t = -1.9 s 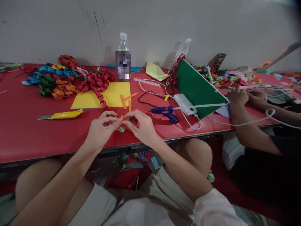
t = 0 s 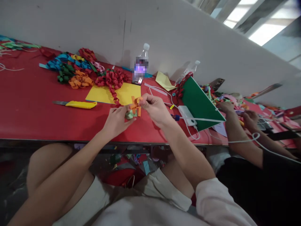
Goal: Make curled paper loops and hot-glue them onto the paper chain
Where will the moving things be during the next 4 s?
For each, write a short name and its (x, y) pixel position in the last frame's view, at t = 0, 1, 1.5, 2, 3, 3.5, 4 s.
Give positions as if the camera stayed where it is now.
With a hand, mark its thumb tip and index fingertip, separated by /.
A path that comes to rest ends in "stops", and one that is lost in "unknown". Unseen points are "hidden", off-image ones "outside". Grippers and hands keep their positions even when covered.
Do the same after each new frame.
short light-green and orange paper chain: (132, 111) (116, 114) (125, 115) (125, 115) (125, 115) (126, 118) (127, 117)
orange paper strip: (139, 112) (144, 112) (146, 123) (146, 122) (145, 125) (147, 118) (142, 119)
left hand: (134, 116)/(131, 106) (137, 118)/(137, 107) (147, 127)/(149, 126) (140, 124)/(139, 128) (145, 124)/(144, 131) (134, 121)/(133, 114) (135, 124)/(136, 117)
right hand: (138, 100)/(140, 106) (149, 120)/(146, 114) (148, 118)/(142, 119) (153, 123)/(150, 122) (146, 129)/(141, 124) (151, 117)/(150, 118) (145, 118)/(145, 118)

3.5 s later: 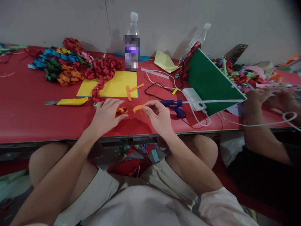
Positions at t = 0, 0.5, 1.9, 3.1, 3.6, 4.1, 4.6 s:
short light-green and orange paper chain: (118, 110) (119, 110) (120, 109) (123, 113) (123, 111) (115, 108) (118, 110)
orange paper strip: (138, 108) (134, 110) (129, 102) (132, 107) (130, 106) (115, 97) (122, 102)
blue hot glue gun: (174, 105) (174, 105) (174, 105) (174, 105) (174, 105) (172, 106) (178, 100)
left hand: (128, 113)/(126, 105) (129, 116)/(129, 109) (130, 107)/(128, 103) (130, 108)/(129, 99) (129, 106)/(127, 99) (112, 95)/(110, 88) (119, 101)/(118, 93)
right hand: (143, 107)/(144, 107) (138, 109)/(139, 108) (136, 112)/(135, 110) (139, 109)/(135, 109) (144, 112)/(144, 110) (173, 114)/(176, 110) (168, 110)/(167, 111)

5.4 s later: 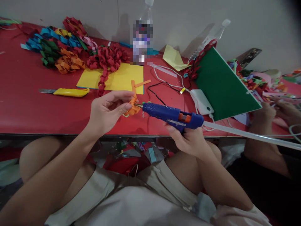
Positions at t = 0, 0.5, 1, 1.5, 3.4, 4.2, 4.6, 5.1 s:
orange paper strip: (134, 103) (135, 104) (134, 103) (134, 103) (134, 104) (137, 107) (137, 106) (143, 109)
blue hot glue gun: (173, 117) (173, 117) (173, 116) (175, 116) hidden (182, 109) stops
left hand: (135, 105)/(132, 94) (136, 105)/(132, 95) (136, 105)/(132, 95) (136, 105)/(133, 96) (134, 104)/(131, 97) (135, 110)/(135, 103) (134, 109)/(137, 102) (138, 113)/(140, 108)

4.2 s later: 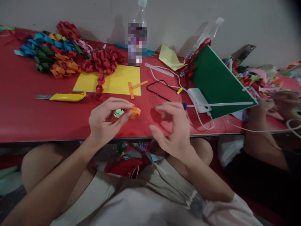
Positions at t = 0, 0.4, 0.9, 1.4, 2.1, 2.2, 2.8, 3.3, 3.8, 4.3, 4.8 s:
short light-green and orange paper chain: (125, 114) (124, 113) (130, 114) (140, 105) (140, 113) (143, 113) (144, 115) (142, 113) (142, 114) (139, 112) (140, 112)
orange paper strip: (135, 111) (135, 110) (141, 112) (143, 102) (145, 104) (146, 106) (146, 107) (146, 106) (144, 106) (142, 106) (141, 106)
left hand: (133, 113)/(132, 107) (131, 113)/(134, 106) (136, 116)/(138, 112) (140, 108)/(135, 105) (146, 110)/(153, 100) (148, 112)/(154, 102) (148, 113)/(153, 104) (147, 113)/(150, 103) (144, 111)/(147, 102) (145, 112)/(142, 105) (144, 112)/(141, 107)
right hand: (151, 128)/(156, 117) (135, 113)/(138, 110) (142, 111)/(140, 109) (148, 108)/(149, 107) (148, 109)/(148, 109) (146, 112)/(147, 111) (145, 111)/(151, 115) (143, 109)/(149, 113) (145, 108)/(149, 113) (154, 105)/(150, 112) (153, 104)/(150, 112)

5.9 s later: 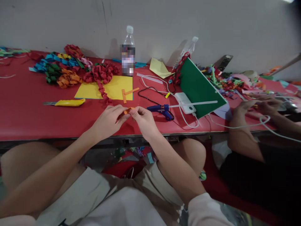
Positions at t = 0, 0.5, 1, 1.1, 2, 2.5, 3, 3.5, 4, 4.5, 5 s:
short light-green and orange paper chain: (122, 114) (108, 110) (102, 108) (102, 108) (105, 113) (105, 113) (105, 113) (105, 113) (105, 113) (105, 113) (110, 121)
orange paper strip: (127, 111) (114, 109) hidden hidden hidden (119, 121) stops
orange paper strip: (124, 96) (124, 96) (118, 98) (117, 97) (123, 115) (130, 126) (130, 110) (123, 104) (133, 115) (120, 126) (136, 104)
left hand: (130, 115)/(129, 113) (113, 113)/(114, 109) (118, 118)/(118, 120) (118, 116)/(118, 117) (121, 119)/(127, 120) (130, 138)/(132, 137) (122, 124)/(125, 124) (124, 102)/(133, 103) (135, 110)/(126, 126) (124, 120)/(123, 130) (118, 121)/(119, 111)
right hand: (129, 108)/(133, 116) (122, 102)/(122, 103) (124, 103)/(122, 100) (125, 103)/(123, 99) (126, 103)/(126, 118) (128, 107)/(135, 115) (142, 100)/(140, 105) (124, 110)/(124, 113) (139, 112)/(132, 114) (122, 126)/(122, 122) (140, 101)/(139, 104)

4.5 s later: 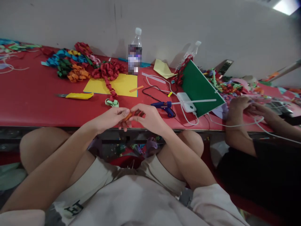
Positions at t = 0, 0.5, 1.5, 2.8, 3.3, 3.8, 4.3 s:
short light-green and orange paper chain: (113, 104) (118, 113) (124, 111) (125, 104) (126, 104) (123, 106) (123, 107)
orange paper strip: (127, 113) (126, 113) (128, 111) (130, 102) (131, 103) (128, 108) (128, 108)
orange paper strip: (128, 116) (143, 97) (135, 109) (134, 101) (133, 99) (129, 101) (130, 101)
left hand: (132, 111)/(130, 121) (124, 114)/(125, 105) (132, 114)/(131, 110) (130, 103)/(129, 99) (132, 103)/(129, 100) (128, 100)/(128, 95) (129, 101)/(128, 96)
right hand: (129, 117)/(129, 114) (147, 95)/(145, 98) (135, 110)/(132, 106) (134, 104)/(128, 95) (134, 100)/(137, 99) (134, 102)/(132, 101) (134, 105)/(130, 104)

